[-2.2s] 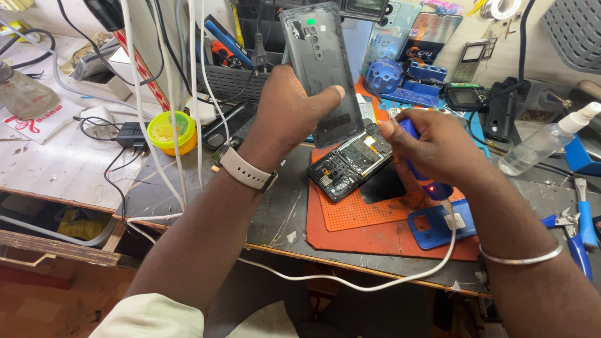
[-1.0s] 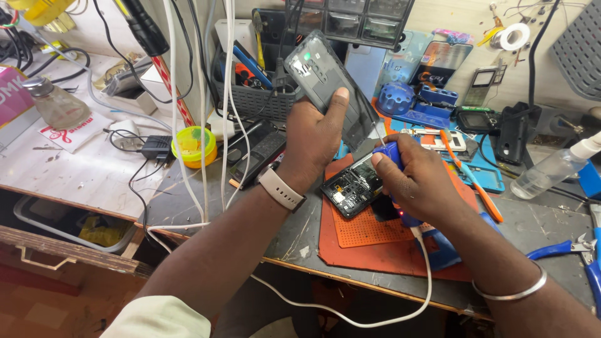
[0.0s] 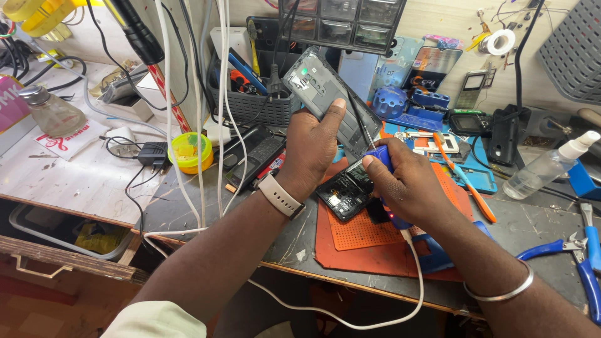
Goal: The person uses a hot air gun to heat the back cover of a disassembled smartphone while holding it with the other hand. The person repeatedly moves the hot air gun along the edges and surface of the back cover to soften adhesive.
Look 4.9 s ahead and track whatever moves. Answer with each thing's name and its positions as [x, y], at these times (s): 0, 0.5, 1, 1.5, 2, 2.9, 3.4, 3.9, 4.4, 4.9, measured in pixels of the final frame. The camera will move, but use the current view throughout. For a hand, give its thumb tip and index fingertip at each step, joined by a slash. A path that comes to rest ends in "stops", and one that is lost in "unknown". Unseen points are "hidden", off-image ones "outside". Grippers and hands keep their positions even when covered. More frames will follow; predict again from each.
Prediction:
gray phone back cover: [332, 101] [322, 94] [323, 95] [325, 97] [329, 101] [330, 100] [329, 101] [331, 103] stops
blue corded tool with metal tip: [388, 186] [395, 185] [401, 184] stops
left hand: [341, 102]/[352, 109] [331, 95]/[337, 101] [333, 97]/[339, 101] [335, 99]/[341, 102] [337, 101]/[344, 106] [338, 100]/[345, 106] [337, 100]/[346, 105] [339, 102]/[347, 104] [342, 104]/[350, 106] [341, 105]/[345, 109]

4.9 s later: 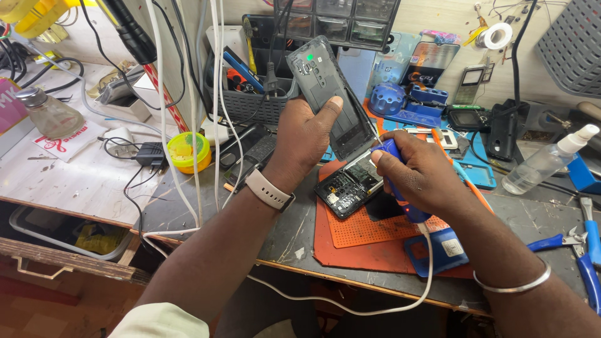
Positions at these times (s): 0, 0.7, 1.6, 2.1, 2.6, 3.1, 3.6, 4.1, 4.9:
gray phone back cover: [332, 98] [329, 97] [327, 96] [328, 96] [326, 96] [310, 90] [312, 89] [315, 90] [310, 89]
blue corded tool with metal tip: [401, 181] [402, 180] [401, 181] [398, 182] [397, 181] [414, 167] [398, 184] stops
left hand: [339, 100]/[343, 104] [337, 99]/[343, 101] [334, 97]/[341, 99] [335, 98]/[341, 98] [333, 97]/[340, 100] [315, 87]/[324, 89] [320, 87]/[321, 89] [323, 89]/[325, 91] [319, 88]/[325, 98]
right hand: [375, 154]/[376, 152] [375, 154]/[376, 152] [376, 154]/[375, 150] [374, 153]/[373, 152] [373, 153]/[373, 151] [399, 132]/[399, 139] [370, 161]/[370, 163] [371, 157]/[370, 156] [371, 157]/[372, 161]

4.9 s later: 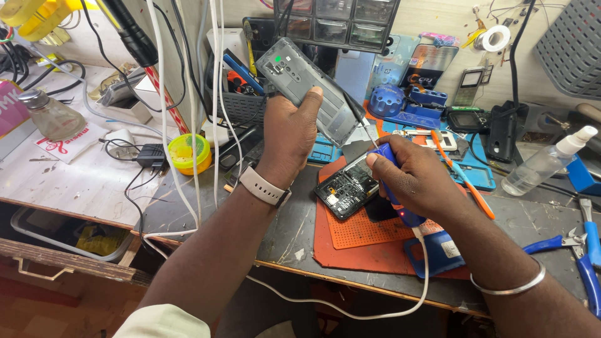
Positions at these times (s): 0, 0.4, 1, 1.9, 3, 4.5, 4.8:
gray phone back cover: [309, 91] [305, 89] [300, 87] [304, 87] [295, 77] [318, 96] [319, 97]
left hand: [318, 90]/[324, 100] [314, 89]/[321, 92] [307, 86]/[315, 90] [312, 87]/[317, 86] [307, 78]/[314, 84] [328, 99]/[332, 94] [328, 99]/[331, 94]
right hand: [370, 158]/[371, 163] [369, 158]/[371, 163] [372, 156]/[371, 159] [368, 158]/[370, 159] [382, 150]/[379, 150] [368, 150]/[375, 166] [369, 151]/[374, 167]

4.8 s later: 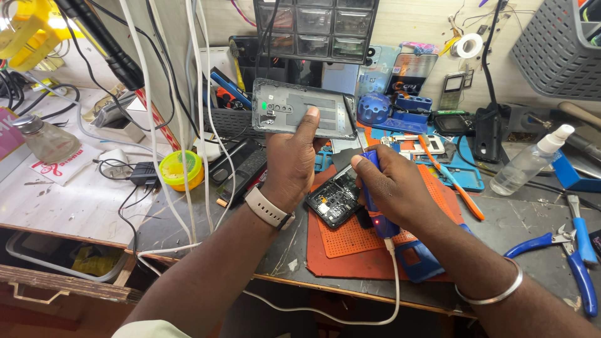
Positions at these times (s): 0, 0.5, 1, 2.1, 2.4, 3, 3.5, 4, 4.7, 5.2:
gray phone back cover: [304, 110] [303, 110] [304, 109] [285, 103] [289, 104] [289, 106] [292, 107] [296, 108] [306, 114] [308, 117]
blue corded tool with metal tip: [377, 194] [377, 195] [377, 194] [400, 185] [394, 192] [397, 190] [396, 191] [395, 190] [398, 190] [400, 189]
left hand: [314, 112]/[316, 106] [311, 110]/[312, 103] [313, 112]/[313, 105] [293, 104]/[286, 91] [298, 107]/[293, 95] [297, 108]/[293, 96] [301, 110]/[299, 98] [305, 112]/[301, 100] [314, 119]/[313, 107] [315, 121]/[313, 106]
right hand: [355, 159]/[362, 175] [357, 159]/[362, 175] [356, 160]/[362, 173] [374, 159]/[373, 157] [363, 175]/[365, 173] [366, 170]/[368, 168] [365, 169]/[367, 166] [364, 171]/[366, 168] [366, 172]/[369, 171] [369, 173]/[367, 165]

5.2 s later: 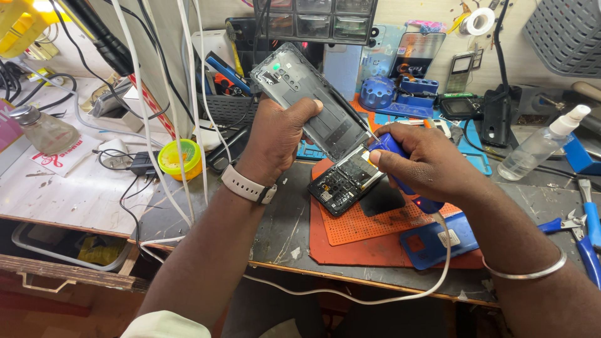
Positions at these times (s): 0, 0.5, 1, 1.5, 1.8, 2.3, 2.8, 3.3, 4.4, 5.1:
gray phone back cover: [309, 100] [303, 98] [311, 108] [315, 109] [317, 109] [318, 108] [318, 110] [318, 112] [319, 114] [322, 116]
blue corded tool with metal tip: [407, 174] [416, 158] [401, 179] stops
left hand: [316, 104]/[314, 89] [311, 100]/[311, 92] [318, 109]/[320, 99] [320, 112]/[327, 105] [323, 113]/[328, 107] [322, 114]/[330, 102] [322, 115]/[331, 104] [321, 117]/[327, 109] [324, 120]/[331, 110] [328, 121]/[333, 110]
right hand: [373, 158]/[371, 149] [395, 127]/[388, 123] [361, 158]/[371, 160] [366, 157]/[371, 160] [366, 155]/[373, 161] [366, 156]/[371, 157] [366, 156]/[372, 159] [363, 157]/[372, 163] [368, 156]/[374, 164] [368, 155]/[377, 165]

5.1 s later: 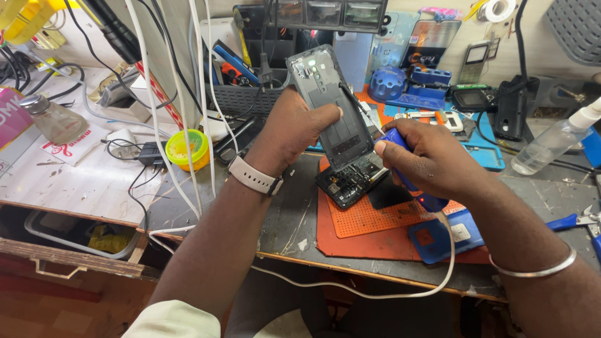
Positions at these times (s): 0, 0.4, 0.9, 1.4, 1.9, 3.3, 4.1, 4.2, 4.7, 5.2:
gray phone back cover: [331, 106] [334, 111] [332, 106] [329, 102] [329, 105] [328, 97] [330, 104] [326, 102] [328, 97] [319, 94]
blue corded tool with metal tip: [412, 171] [413, 171] [411, 170] [413, 169] [416, 169] [411, 168] [450, 144] [434, 158] [426, 149] [404, 146]
left hand: [337, 111]/[342, 100] [341, 116]/[349, 105] [337, 110]/[343, 98] [335, 107]/[342, 98] [336, 111]/[340, 101] [335, 102]/[340, 97] [335, 109]/[339, 103] [332, 108]/[338, 101] [336, 101]/[330, 88] [321, 85]/[314, 91]
right hand: [377, 146]/[386, 157] [379, 144]/[383, 154] [377, 146]/[384, 154] [378, 146]/[385, 155] [381, 146]/[385, 156] [379, 143]/[382, 153] [424, 109]/[415, 113] [399, 134]/[400, 134] [395, 125]/[404, 112] [373, 138]/[406, 144]

